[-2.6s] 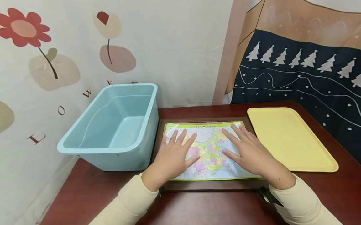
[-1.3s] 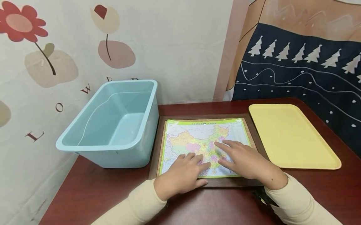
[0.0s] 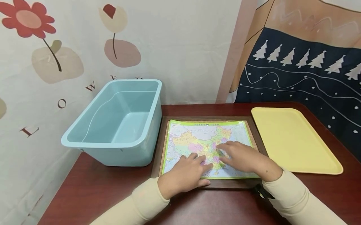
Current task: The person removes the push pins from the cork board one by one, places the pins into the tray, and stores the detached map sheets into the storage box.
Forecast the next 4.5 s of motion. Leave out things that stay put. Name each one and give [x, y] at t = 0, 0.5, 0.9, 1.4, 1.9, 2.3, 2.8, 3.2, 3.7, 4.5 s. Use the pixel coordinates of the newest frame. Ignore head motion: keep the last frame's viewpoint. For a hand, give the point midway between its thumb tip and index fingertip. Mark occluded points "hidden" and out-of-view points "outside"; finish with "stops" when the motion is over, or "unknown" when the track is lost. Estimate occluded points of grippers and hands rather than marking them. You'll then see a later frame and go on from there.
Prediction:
right hand: [214, 153] [209, 135] [206, 128] [204, 125] stops

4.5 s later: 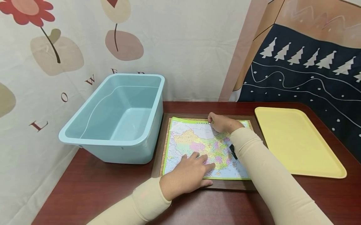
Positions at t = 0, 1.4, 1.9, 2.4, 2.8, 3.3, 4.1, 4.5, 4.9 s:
small metal push pin: [211, 123] [211, 123] [211, 123] [211, 123] [211, 123] [212, 123] [214, 122] [216, 121] [224, 119]
right hand: [206, 124] [205, 124] [206, 124] [206, 124] [206, 124] [206, 125] [207, 125] [210, 124] [219, 122]

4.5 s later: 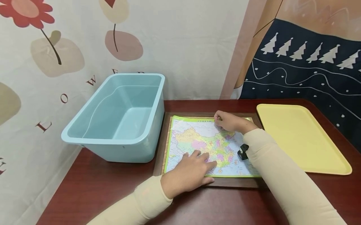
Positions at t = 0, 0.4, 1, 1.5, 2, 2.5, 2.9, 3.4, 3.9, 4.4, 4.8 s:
small metal push pin: [217, 119] [224, 117] [243, 121] [259, 126] [270, 128] [275, 133] [275, 138] [275, 141] stops
right hand: [211, 123] [219, 120] [237, 122] [255, 127] [266, 129] [269, 134] [270, 138] [269, 140] [269, 142] stops

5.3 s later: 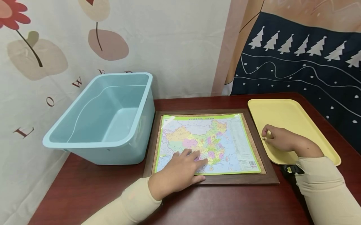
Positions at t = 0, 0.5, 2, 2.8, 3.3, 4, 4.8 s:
right hand: [259, 139] [257, 132] [243, 139] [243, 138] [243, 138] [242, 136] [243, 132]

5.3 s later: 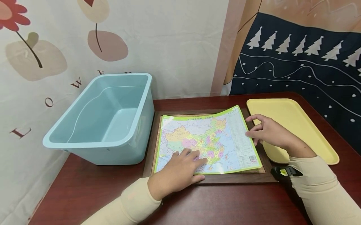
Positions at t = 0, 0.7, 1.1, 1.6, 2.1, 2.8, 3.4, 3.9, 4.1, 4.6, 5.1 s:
green-bordered laminated map sheet: [205, 141] [205, 140] [206, 138] [208, 134] [209, 128] [211, 123] [213, 116] [212, 110] [212, 109] [211, 105] [209, 102]
left hand: [201, 170] [201, 170] [207, 175] [209, 176] [208, 178] [207, 182] stops
right hand: [242, 128] [241, 129] [241, 127] [242, 122] [245, 116] [249, 112] [252, 108] [253, 106] [253, 105] [255, 103] [257, 101]

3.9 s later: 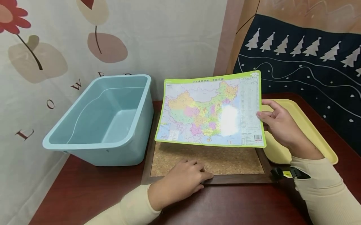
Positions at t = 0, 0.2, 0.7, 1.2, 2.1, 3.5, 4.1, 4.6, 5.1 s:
green-bordered laminated map sheet: [211, 111] [210, 110] [209, 106] [207, 103] [206, 102] [191, 115] [188, 119] stops
left hand: [204, 183] [203, 182] [204, 183] [204, 183] [206, 181] [206, 180] [206, 180] [211, 182] [215, 189]
right hand: [251, 107] [251, 106] [253, 104] [255, 102] [255, 102] [238, 110] [236, 115] stops

